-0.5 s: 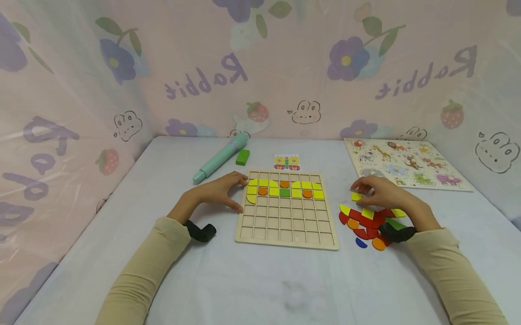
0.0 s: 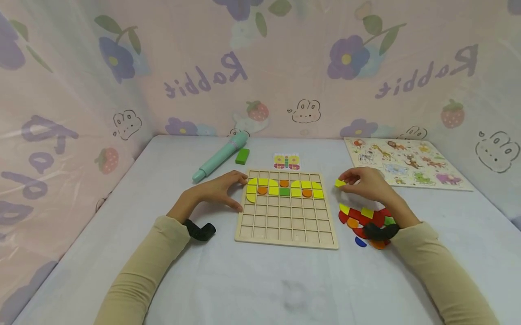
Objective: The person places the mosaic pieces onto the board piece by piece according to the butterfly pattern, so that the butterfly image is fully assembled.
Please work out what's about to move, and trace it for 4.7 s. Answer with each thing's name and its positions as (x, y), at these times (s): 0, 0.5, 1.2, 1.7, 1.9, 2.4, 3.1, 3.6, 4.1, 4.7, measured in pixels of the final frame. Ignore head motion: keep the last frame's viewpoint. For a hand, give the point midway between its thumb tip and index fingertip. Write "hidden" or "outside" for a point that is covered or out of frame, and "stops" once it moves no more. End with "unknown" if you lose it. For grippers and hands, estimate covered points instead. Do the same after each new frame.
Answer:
yellow square tile: (339, 183) (276, 184) (262, 197) stops
right hand: (343, 187) (280, 186) (262, 199) (262, 200) (262, 200) (285, 191) (368, 184) (394, 185) (388, 193) (389, 195)

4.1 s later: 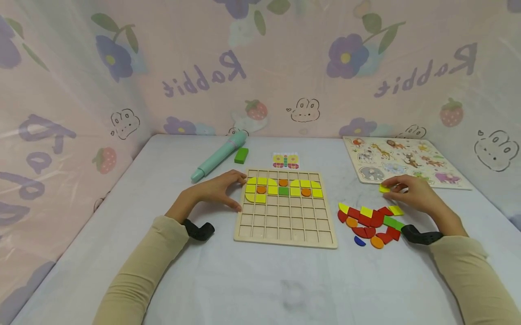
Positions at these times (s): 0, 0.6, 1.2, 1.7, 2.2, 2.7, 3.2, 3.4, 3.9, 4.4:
yellow square tile: (385, 190) (386, 192) (323, 182) (275, 192) (273, 197) stops
right hand: (387, 192) (388, 194) (326, 184) (278, 195) (274, 199) (274, 200) (274, 199) (280, 193) (353, 196) (399, 216)

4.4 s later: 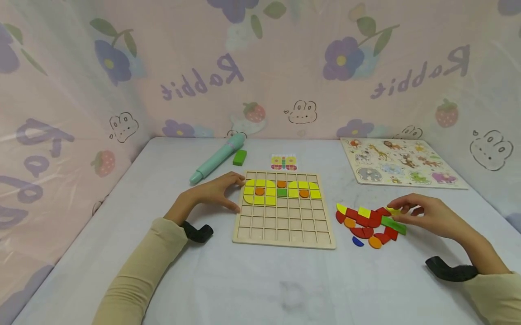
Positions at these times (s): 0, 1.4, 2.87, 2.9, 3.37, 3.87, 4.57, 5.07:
green square tile: (388, 221) (367, 203) (282, 202) stops
yellow square tile: (364, 212) (364, 212) (364, 212) (364, 212) (364, 212) (362, 210) (363, 206) (331, 192)
right hand: (396, 216) (368, 205) (283, 202) (284, 201) (323, 187) (362, 210) (365, 207) (334, 195)

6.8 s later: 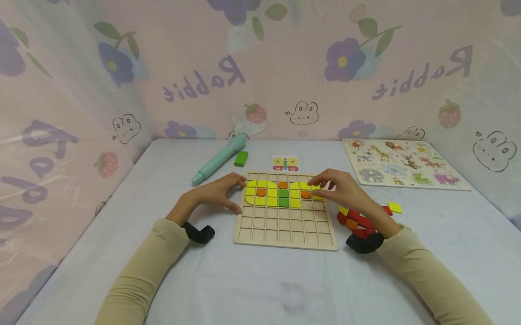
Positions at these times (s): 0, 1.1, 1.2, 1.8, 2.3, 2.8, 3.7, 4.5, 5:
yellow square tile: (396, 208) (395, 207) (395, 207) (376, 189) (318, 195) (307, 203) stops
right hand: (314, 191) (397, 209) (398, 209) (379, 190) (319, 197) (307, 205) (322, 192) (346, 211) (343, 205)

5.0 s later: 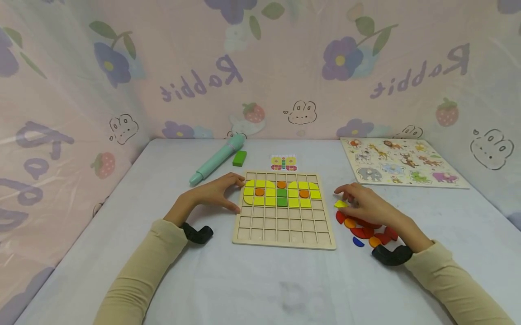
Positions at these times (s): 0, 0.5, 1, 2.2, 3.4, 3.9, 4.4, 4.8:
yellow quarter-circle tile: (340, 204) (337, 202) (318, 202) stops
red quarter-circle tile: (339, 218) (339, 218) (339, 218) (339, 218) (339, 218) (337, 214) (338, 212) (322, 202)
right hand: (342, 204) (340, 205) (320, 204) (320, 205) (340, 215) (338, 216) (341, 215) (325, 208)

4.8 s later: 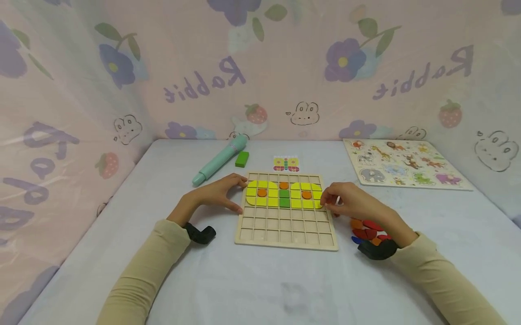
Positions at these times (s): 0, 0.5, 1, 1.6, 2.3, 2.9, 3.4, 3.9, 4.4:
red quarter-circle tile: (324, 203) (335, 210) (337, 205) (291, 197) (250, 210) stops
right hand: (328, 209) (338, 213) (338, 209) (292, 201) (249, 213) (249, 214) (255, 207) (337, 209) (357, 217)

